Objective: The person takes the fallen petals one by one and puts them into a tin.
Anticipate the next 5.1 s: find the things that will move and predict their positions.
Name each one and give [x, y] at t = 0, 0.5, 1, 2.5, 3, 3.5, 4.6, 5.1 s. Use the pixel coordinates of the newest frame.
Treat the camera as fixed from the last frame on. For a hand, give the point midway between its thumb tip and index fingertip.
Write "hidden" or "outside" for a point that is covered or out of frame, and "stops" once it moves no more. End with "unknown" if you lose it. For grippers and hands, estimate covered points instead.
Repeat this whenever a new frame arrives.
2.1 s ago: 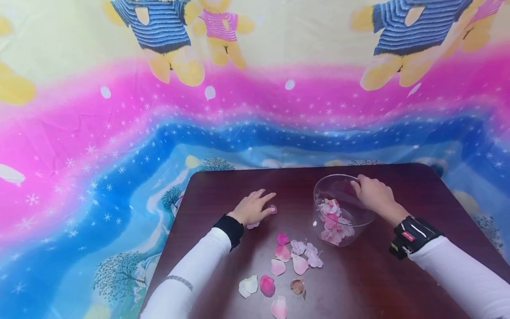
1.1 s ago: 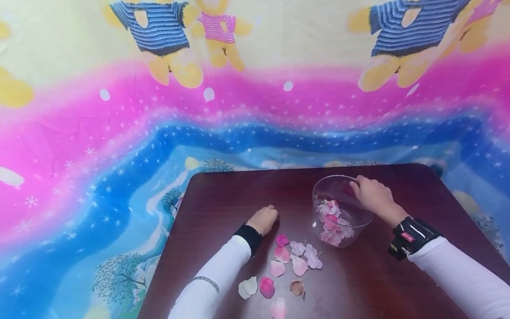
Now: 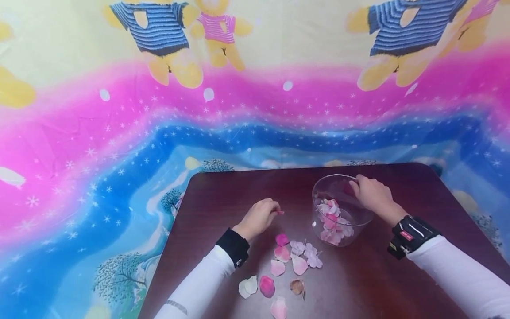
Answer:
small pink petal: [280, 213] [301, 203] [324, 197] [330, 203] stops
left hand: [280, 214] [300, 203] [323, 196] [332, 202] [301, 200] [264, 203] [255, 228] [262, 225]

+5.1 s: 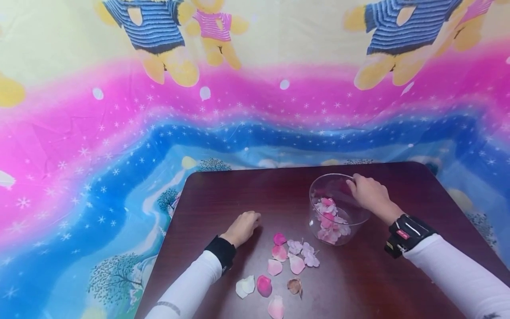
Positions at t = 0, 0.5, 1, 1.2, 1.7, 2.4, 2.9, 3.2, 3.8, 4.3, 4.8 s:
pale pink petal: [258, 222] [270, 215] [282, 206] [287, 201] [319, 195] [341, 209] stops
left hand: [259, 225] [274, 217] [287, 208] [293, 202] [324, 195] [343, 214] [327, 211] [316, 213] [304, 233] [302, 251] [300, 255]

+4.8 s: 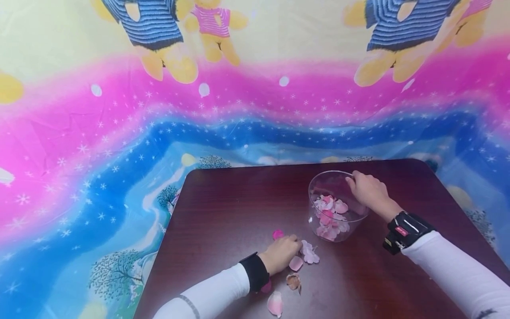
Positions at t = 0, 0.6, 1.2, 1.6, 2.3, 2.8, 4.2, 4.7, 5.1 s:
lilac blossom with pale pink petal: [297, 258] [298, 258] [292, 249] [292, 232] [309, 206] [333, 193] hidden hidden hidden
left hand: [299, 252] [297, 253] [295, 242] [295, 223] [310, 200] [339, 188] unknown

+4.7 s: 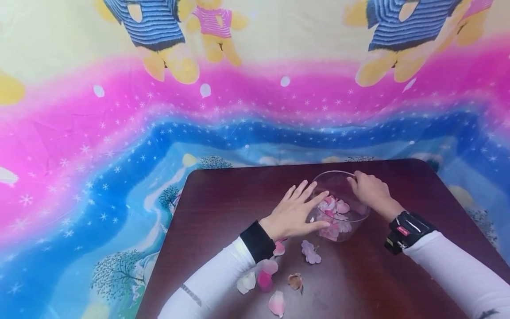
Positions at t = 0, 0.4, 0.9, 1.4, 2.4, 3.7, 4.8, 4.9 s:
lilac blossom: [311, 253] [311, 253] [311, 253] [311, 253] [316, 268] [303, 239] [310, 214] [312, 210]

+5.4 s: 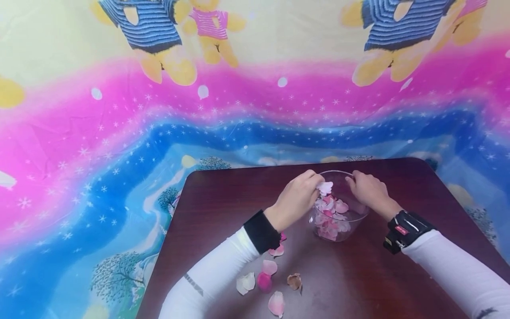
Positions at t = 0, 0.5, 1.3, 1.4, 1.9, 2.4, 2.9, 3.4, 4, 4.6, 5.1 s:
lilac blossom: [324, 189] [330, 206] [330, 206] [330, 206] hidden hidden hidden hidden hidden hidden hidden
magenta and pink petal pair: [278, 246] [278, 246] [278, 246] [278, 246] [278, 246] [278, 246] [278, 246] [278, 247] [278, 248] [276, 238] [283, 230]
left hand: [323, 186] [344, 204] unknown

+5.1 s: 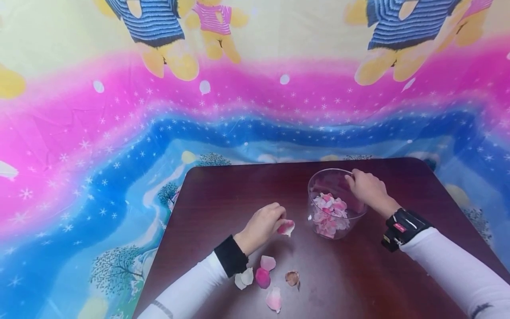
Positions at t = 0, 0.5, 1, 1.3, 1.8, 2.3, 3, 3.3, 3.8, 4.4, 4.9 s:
magenta and pink petal pair: [284, 227] [293, 223] [304, 207] [314, 199] [330, 188] [335, 205] stops
left hand: [287, 223] [295, 220] [304, 204] [314, 196] [330, 184] [341, 199] [333, 210] unknown

